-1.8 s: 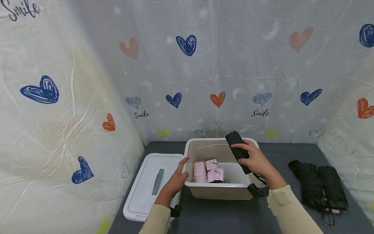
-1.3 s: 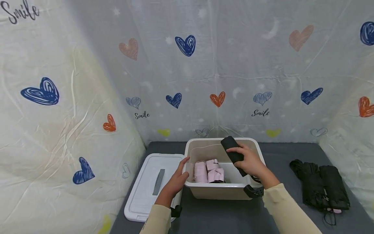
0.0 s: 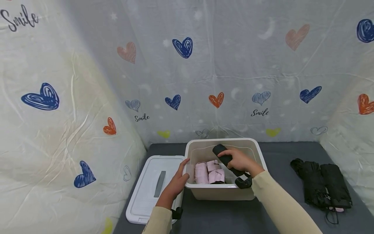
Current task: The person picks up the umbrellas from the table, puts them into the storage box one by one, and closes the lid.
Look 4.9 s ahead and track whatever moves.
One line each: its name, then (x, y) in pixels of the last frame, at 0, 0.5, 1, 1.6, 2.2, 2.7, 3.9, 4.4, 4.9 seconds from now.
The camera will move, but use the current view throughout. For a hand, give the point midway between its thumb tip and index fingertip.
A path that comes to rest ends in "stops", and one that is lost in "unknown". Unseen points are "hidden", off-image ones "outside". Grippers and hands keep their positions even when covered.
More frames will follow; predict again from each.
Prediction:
rolled black folding umbrella: (227, 160) (226, 162) (226, 163) (226, 166) (228, 172) (235, 176) stops
right hand: (212, 159) (212, 161) (212, 162) (213, 164) (211, 162) (212, 160) (222, 155) (232, 155) (244, 155)

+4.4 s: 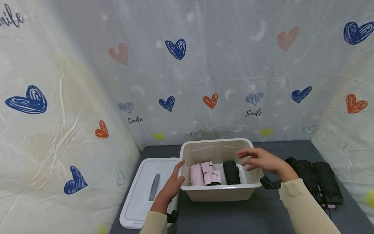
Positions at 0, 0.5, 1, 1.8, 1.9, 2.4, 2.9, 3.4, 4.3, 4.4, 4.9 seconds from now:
right hand: (227, 156) (238, 155) (251, 155) (261, 159) (262, 160) (270, 162) (276, 166) (278, 168) (282, 170) (282, 171) (282, 176)

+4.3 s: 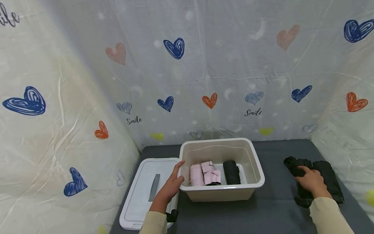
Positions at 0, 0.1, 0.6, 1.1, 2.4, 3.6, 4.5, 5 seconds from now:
loosely folded black umbrella: (305, 178) (305, 178) (302, 178) (298, 179) (279, 160) (265, 153) (251, 149) (240, 148)
right hand: (282, 170) (282, 170) (282, 175) (279, 175) (264, 157) (252, 150) (239, 149) (231, 151)

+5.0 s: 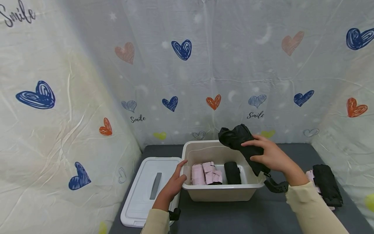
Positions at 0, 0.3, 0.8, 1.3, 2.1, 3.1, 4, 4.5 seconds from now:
loosely folded black umbrella: (245, 148) (241, 149) (231, 152) (225, 154) (224, 161) (227, 170) stops
right hand: (234, 151) (230, 152) (221, 155) (214, 157) (212, 161) (214, 155) (222, 155) (225, 154)

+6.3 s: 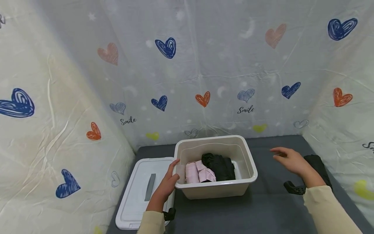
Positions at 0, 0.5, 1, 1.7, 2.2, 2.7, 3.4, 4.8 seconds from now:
rolled black folding umbrella: (318, 170) (318, 170) (318, 170) (317, 174) (317, 174) (317, 175) (298, 164) (265, 150)
right hand: (257, 152) (270, 155) (281, 159) (285, 165) (292, 168) (295, 170) (280, 157) (251, 147)

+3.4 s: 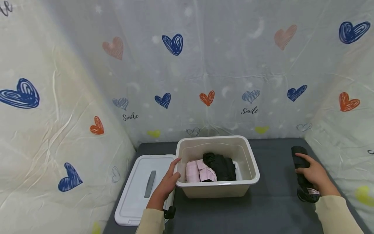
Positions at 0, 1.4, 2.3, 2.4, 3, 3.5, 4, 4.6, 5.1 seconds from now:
rolled black folding umbrella: (304, 169) (274, 154) (251, 151) (248, 152) (239, 152) (235, 152) (234, 158) (232, 161) (231, 166)
right hand: (282, 160) (255, 149) (234, 151) (232, 151) (223, 151) (219, 152) (217, 156) (214, 158) (214, 157)

